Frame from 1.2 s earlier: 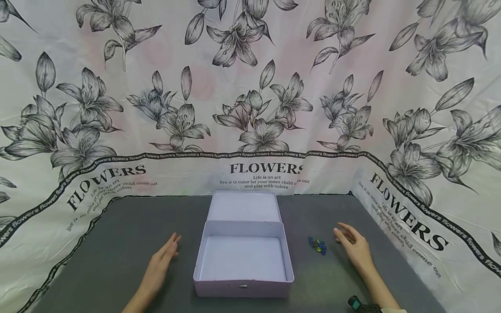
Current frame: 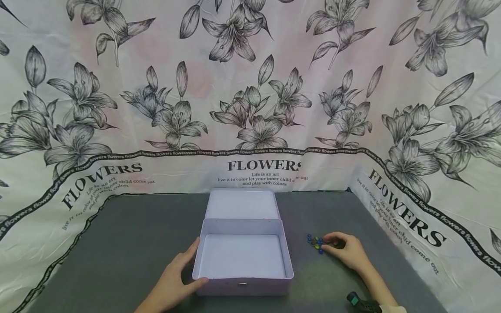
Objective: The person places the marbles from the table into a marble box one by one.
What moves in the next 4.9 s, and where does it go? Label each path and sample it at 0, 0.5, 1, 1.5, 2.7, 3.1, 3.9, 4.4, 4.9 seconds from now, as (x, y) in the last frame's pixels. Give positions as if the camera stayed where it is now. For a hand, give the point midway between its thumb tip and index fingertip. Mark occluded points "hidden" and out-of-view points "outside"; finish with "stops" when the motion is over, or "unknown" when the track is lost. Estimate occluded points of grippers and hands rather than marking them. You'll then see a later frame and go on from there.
blue glass marble: (323, 243) (323, 242) (323, 241) (322, 233) (290, 215) (270, 215) (237, 214) (227, 216) (226, 230)
right hand: (325, 241) (326, 243) (325, 241) (326, 233) (294, 215) (276, 214) (245, 213) (235, 215) (233, 228)

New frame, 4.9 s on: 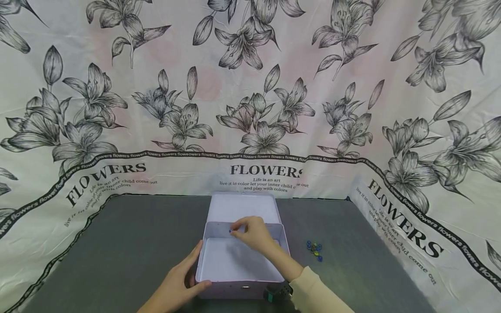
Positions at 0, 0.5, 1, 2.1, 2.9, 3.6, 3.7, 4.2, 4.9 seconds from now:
blue glass marble: (231, 231) (230, 246) (231, 246) (235, 269) stops
right hand: (235, 230) (236, 245) (236, 246) (241, 225) (279, 223) (313, 229) (316, 231) (322, 244) (321, 252)

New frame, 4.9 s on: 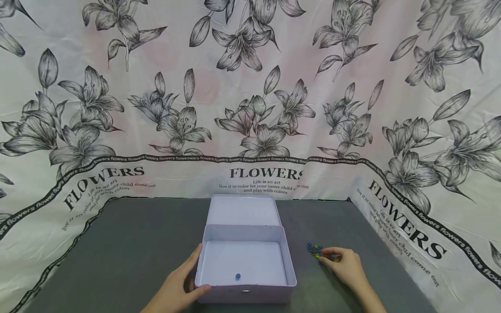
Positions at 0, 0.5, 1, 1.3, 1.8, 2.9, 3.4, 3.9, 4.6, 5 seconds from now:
blue glass marble: (321, 260) (322, 259) (322, 259) (320, 256) (312, 247) (278, 227) (259, 223) (247, 222) (239, 237) (234, 242)
right hand: (322, 255) (322, 259) (323, 258) (321, 255) (315, 246) (282, 227) (264, 222) (249, 219) (243, 230) (240, 239)

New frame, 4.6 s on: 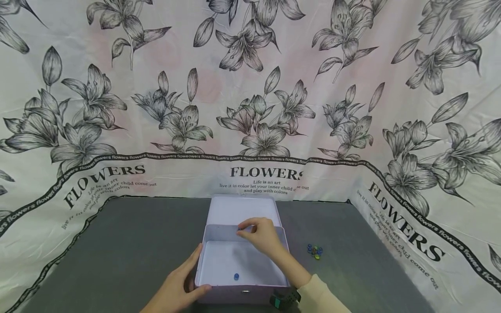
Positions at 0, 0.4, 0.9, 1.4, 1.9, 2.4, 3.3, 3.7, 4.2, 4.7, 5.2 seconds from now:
blue glass marble: (238, 231) (235, 239) (233, 252) (233, 250) (235, 278) stops
right hand: (242, 229) (239, 238) (237, 251) (238, 251) (242, 237) (250, 230) (285, 231) (301, 231) (320, 236) (326, 247) (323, 254)

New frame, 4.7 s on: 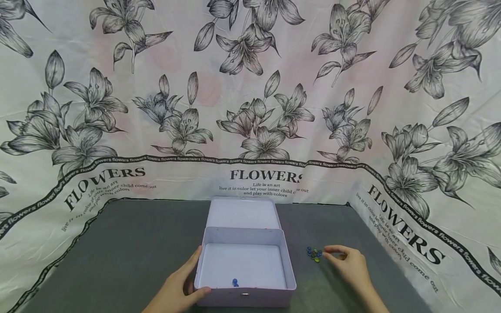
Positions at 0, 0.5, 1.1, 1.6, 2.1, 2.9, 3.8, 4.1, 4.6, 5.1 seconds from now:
yellow-green glass marble: (316, 259) (316, 259) (315, 259) (315, 259) (315, 257) (308, 247) (286, 231) (281, 229) (274, 226) (266, 223)
right hand: (326, 250) (323, 257) (319, 259) (318, 257) (319, 256) (311, 245) (290, 231) (285, 229) (278, 226) (270, 224)

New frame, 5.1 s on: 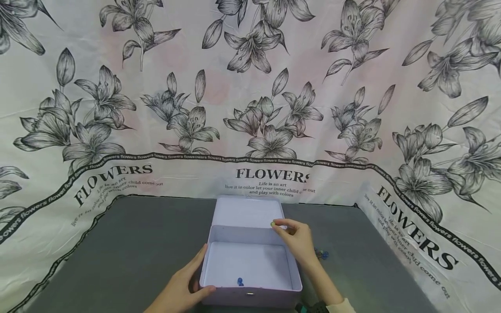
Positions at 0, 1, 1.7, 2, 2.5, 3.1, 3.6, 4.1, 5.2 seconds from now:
yellow-green glass marble: (272, 223) (253, 215) (241, 234) (240, 240) (240, 255) (242, 270) stops
right hand: (276, 224) (253, 214) (245, 230) (244, 235) (243, 251) (245, 245) (250, 239) (268, 234) (312, 235)

